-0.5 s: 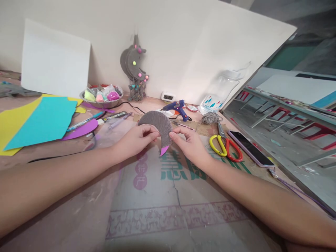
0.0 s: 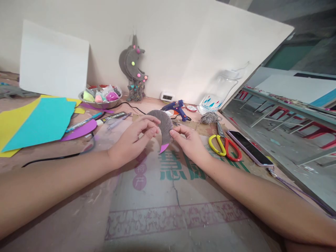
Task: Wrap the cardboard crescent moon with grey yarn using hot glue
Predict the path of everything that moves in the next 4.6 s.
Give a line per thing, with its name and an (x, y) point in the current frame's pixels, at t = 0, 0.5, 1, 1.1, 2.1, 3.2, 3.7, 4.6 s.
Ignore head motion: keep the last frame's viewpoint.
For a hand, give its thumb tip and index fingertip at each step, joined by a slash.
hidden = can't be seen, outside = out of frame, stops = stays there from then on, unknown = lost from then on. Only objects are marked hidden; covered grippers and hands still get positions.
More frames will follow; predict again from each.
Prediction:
yarn-wrapped cardboard crescent moon: (165, 122) (167, 116) (180, 104) (178, 104) (167, 113) (158, 120) (156, 121) (155, 121)
left hand: (156, 129)/(158, 137) (156, 130)/(154, 139) (156, 141)/(153, 145) (156, 140)/(153, 144) (155, 129)/(152, 139) (158, 131)/(152, 142) (160, 135)/(150, 144) (160, 135)/(150, 143)
right hand: (172, 131)/(172, 137) (175, 128)/(174, 133) (186, 123)/(183, 128) (184, 124)/(182, 128) (177, 130)/(175, 133) (165, 139)/(168, 141) (171, 132)/(169, 138) (170, 134)/(170, 134)

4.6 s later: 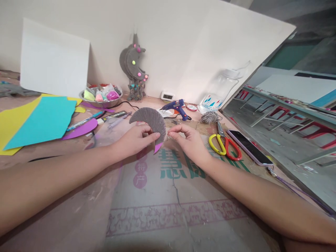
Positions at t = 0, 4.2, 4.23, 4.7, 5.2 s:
yarn-wrapped cardboard crescent moon: (155, 120) (147, 113) (147, 113) (147, 112) hidden
grey yarn strand: (167, 134) (158, 129) (158, 129) (154, 136) (171, 111)
left hand: (160, 134)/(150, 142) (151, 122)/(141, 131) stops
right hand: (170, 133)/(170, 133) (160, 128)/(161, 128) (159, 130)/(160, 129) (153, 136)/(158, 135) (186, 102)/(186, 101)

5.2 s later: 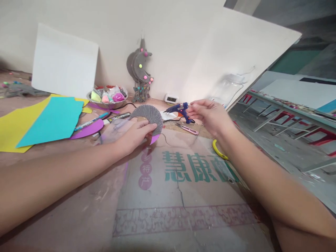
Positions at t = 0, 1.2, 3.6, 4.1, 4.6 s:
yarn-wrapped cardboard crescent moon: hidden (154, 115) (154, 115) (159, 118) (166, 119)
grey yarn strand: (176, 114) (168, 136) (182, 141) (169, 129) hidden
right hand: (191, 106)/(192, 105) (172, 136)/(176, 141) (224, 166)/(221, 167) (171, 129)/(169, 131) (165, 136)/(170, 134)

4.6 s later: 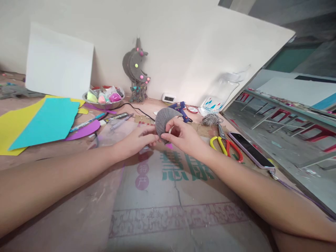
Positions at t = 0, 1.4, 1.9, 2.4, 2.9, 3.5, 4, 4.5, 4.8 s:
yarn-wrapped cardboard crescent moon: (163, 118) (148, 111) stops
grey yarn strand: hidden (162, 138) (172, 124) (189, 134) (185, 130) (168, 137) (192, 139) (190, 147) (190, 147)
left hand: (160, 136)/(158, 143) (154, 121)/(154, 127) (152, 120)/(152, 127) (152, 119)/(153, 126) (154, 123)/(154, 130) stops
right hand: (161, 136)/(167, 133) (160, 137)/(158, 138) (177, 120)/(180, 126) (208, 99)/(210, 110) (188, 116)/(191, 121) (172, 138)/(174, 140) (193, 125)/(193, 126) unknown

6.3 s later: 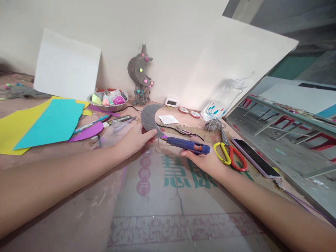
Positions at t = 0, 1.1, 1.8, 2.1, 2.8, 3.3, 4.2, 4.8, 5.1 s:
blue hot glue gun: (186, 145) (186, 145) (187, 143) (188, 143) (188, 142) (191, 141) (191, 139) (189, 141) (201, 127)
right hand: (181, 151)/(187, 152) (180, 151)/(188, 151) (181, 149)/(188, 149) (182, 148)/(187, 147) (182, 147)/(185, 144) (184, 146)/(186, 143) (185, 143)/(186, 141) (183, 146)/(185, 143) (194, 132)/(194, 134)

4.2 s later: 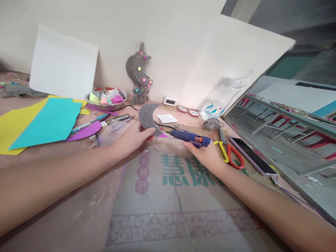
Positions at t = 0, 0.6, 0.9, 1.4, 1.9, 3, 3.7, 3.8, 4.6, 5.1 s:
yarn-wrapped cardboard crescent moon: (146, 117) (146, 116) (146, 117) (151, 118) (151, 122) (155, 123) (154, 119) (154, 118) (157, 120) (157, 121)
blue hot glue gun: (189, 137) (187, 140) (200, 125) (185, 105) (180, 111) stops
left hand: (157, 128)/(154, 130) (157, 129)/(154, 130) (156, 130)/(156, 130) (159, 130)/(152, 112) (155, 125)/(159, 128) (163, 141)/(159, 133) (162, 138)/(158, 129) (162, 138)/(158, 130) (165, 142)/(160, 134) (157, 128)/(155, 138)
right hand: (183, 142)/(184, 140) (181, 145)/(183, 141) (192, 131)/(193, 133) (180, 111)/(183, 112) (186, 119)/(187, 116) (180, 139)/(178, 144) (180, 139)/(178, 143) (180, 140)/(178, 143) (179, 139)/(178, 143) (178, 140)/(174, 141)

